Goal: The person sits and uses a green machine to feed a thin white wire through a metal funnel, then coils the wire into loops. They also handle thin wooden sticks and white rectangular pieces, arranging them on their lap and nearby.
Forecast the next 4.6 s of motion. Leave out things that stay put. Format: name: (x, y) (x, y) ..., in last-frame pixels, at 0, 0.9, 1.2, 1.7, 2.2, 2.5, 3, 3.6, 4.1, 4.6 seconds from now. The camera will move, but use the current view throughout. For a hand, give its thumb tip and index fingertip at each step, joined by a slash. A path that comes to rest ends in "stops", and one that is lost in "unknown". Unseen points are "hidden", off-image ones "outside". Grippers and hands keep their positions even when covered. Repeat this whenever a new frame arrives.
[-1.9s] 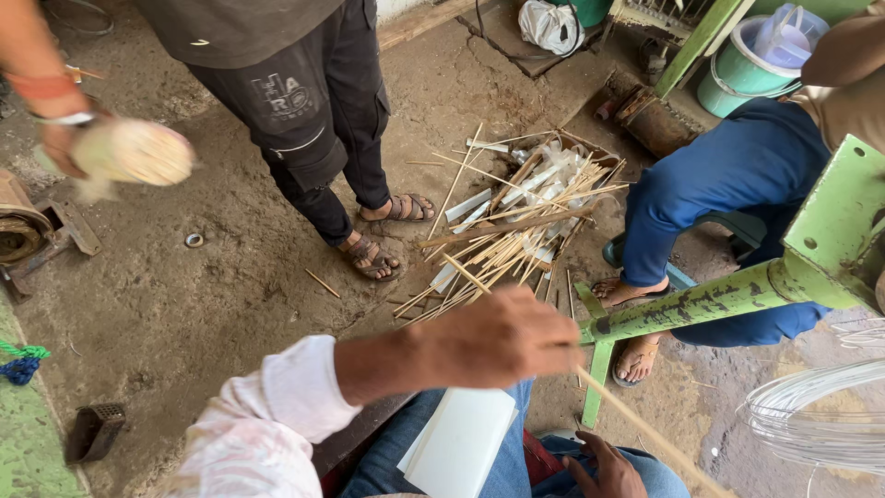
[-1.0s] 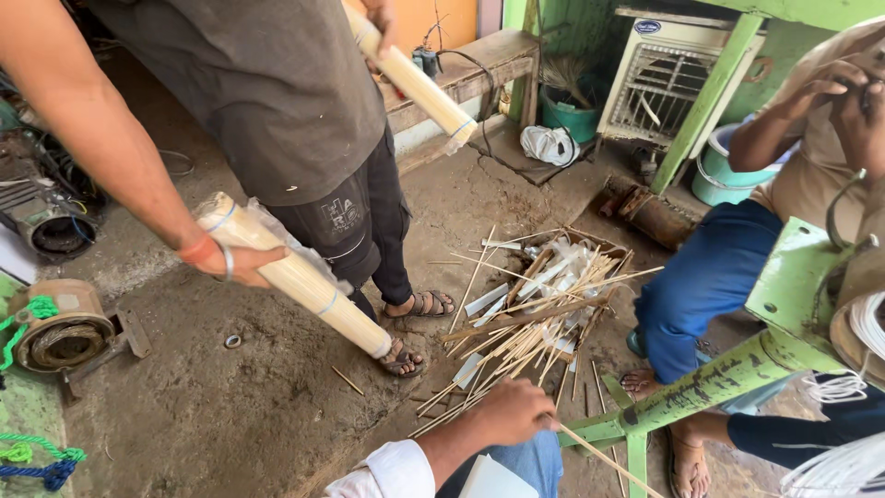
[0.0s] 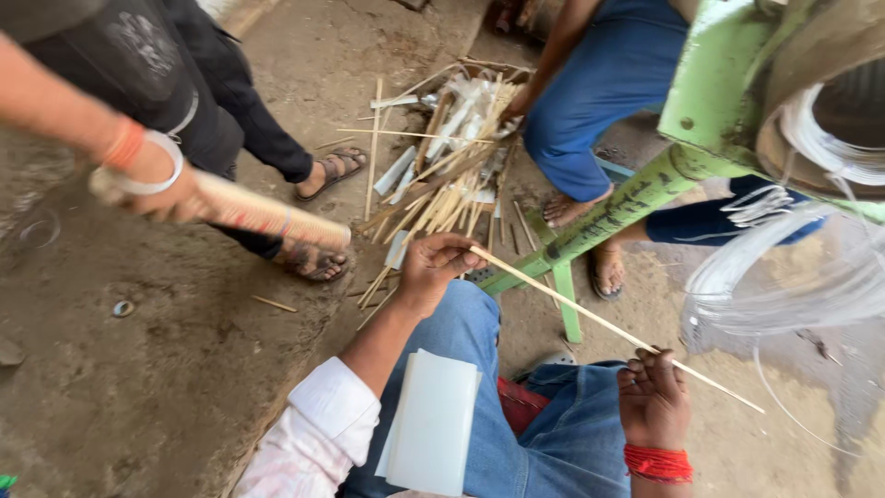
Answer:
thin wooden stick: (617, 331) (613, 358) (644, 412) (599, 435) (661, 430) outside (866, 458) outside outside outside
left hand: (474, 257)/(476, 245) (449, 245)/(451, 250) (458, 252)/(459, 262) (465, 276)/(462, 289) (474, 269)/(479, 288) (517, 342)/(505, 336) (516, 351)/(504, 331) (514, 350)/(505, 329) (514, 349)/(504, 330) (669, 328)/(678, 308)
right hand: (671, 353)/(659, 352) (620, 374)/(623, 362) (614, 391)/(622, 383) (605, 419)/(614, 412) (655, 440)/(654, 442) outside outside outside outside outside

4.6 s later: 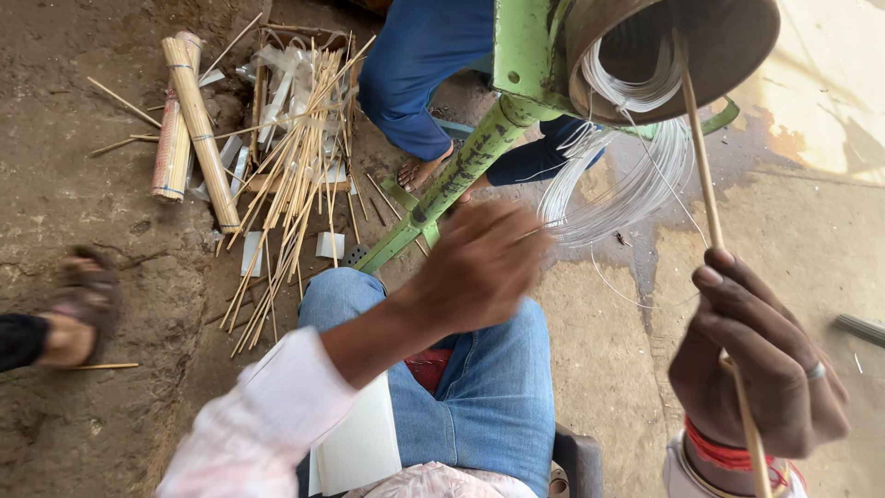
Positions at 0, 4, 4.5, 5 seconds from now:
thin wooden stick: (718, 249) (729, 278) (699, 271) (675, 305)
metal cylinder motor housing: (671, 53) hidden hidden (672, 11)
right hand: (708, 285)/(719, 308) (684, 145)/(712, 116) (687, 114)/(678, 112) (672, 106)/(672, 105)

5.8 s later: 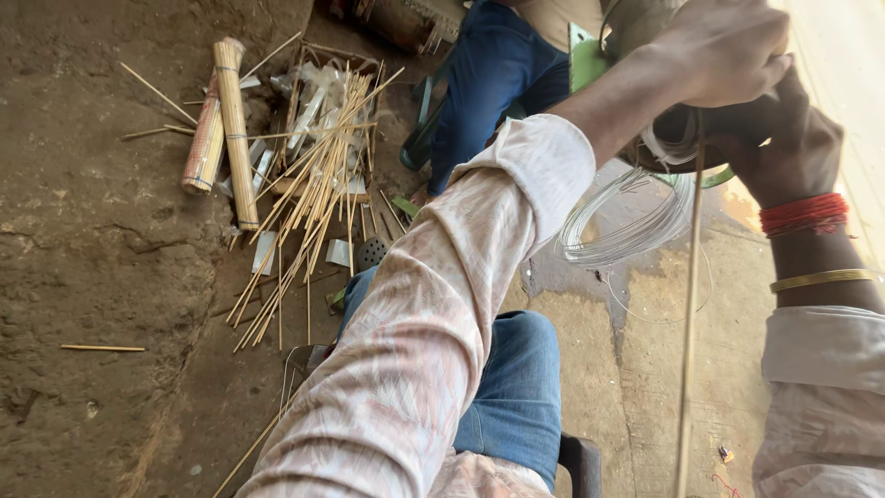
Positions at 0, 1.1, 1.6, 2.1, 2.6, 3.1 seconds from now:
thin wooden stick: (691, 297) (797, 191) (719, 362) (669, 408) (412, 227) (187, 192)
metal cylinder motor housing: (691, 83) (694, 105) (727, 147) stops
left hand: (798, 62)/(761, 71) (778, 47)/(770, 36) (619, 103)/(630, 87) (636, 266)/(641, 237) (469, 320)/(475, 306) (210, 202)/(202, 210)
right hand: (702, 134)/(784, 67) (738, 132)/(767, 124) (637, 336)/(647, 328) (545, 361)/(543, 358) (463, 349)/(468, 333) (522, 343)/(524, 318)

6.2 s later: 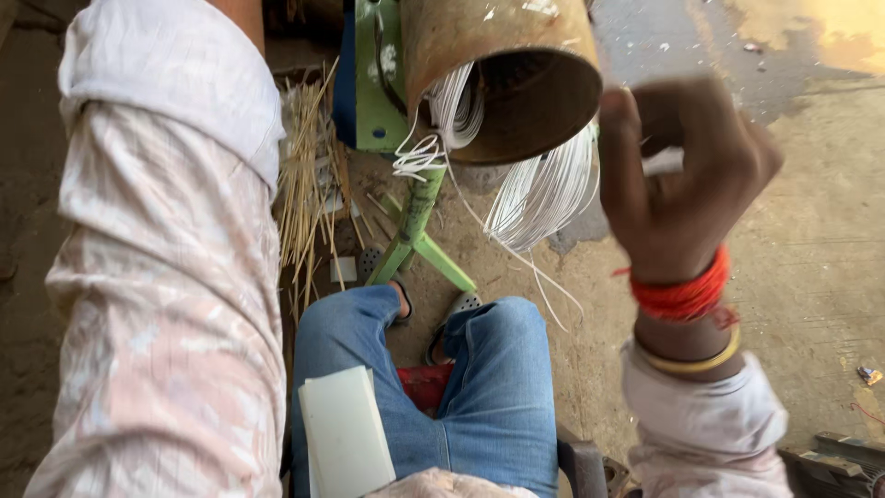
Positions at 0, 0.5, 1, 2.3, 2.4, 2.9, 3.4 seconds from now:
metal cylinder motor housing: hidden (504, 67) (509, 67) (534, 85) (532, 87) (518, 84) (527, 87)
right hand: (595, 78)/(614, 96) (543, 72)/(615, 134) (568, 60)/(586, 5) (572, 93)/(673, 40) (584, 103)/(615, 93) (569, 75)/(604, 132) (586, 77)/(611, 128)

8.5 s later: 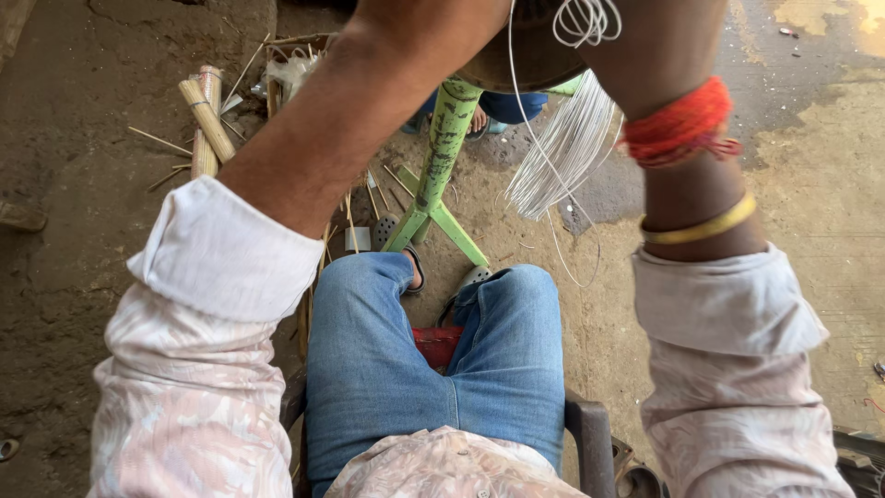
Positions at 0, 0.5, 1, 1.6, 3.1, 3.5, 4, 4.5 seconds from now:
coil of white wire: (564, 152) (564, 152) (564, 152) (610, 135) (750, 179) (616, 110) (609, 141) hidden

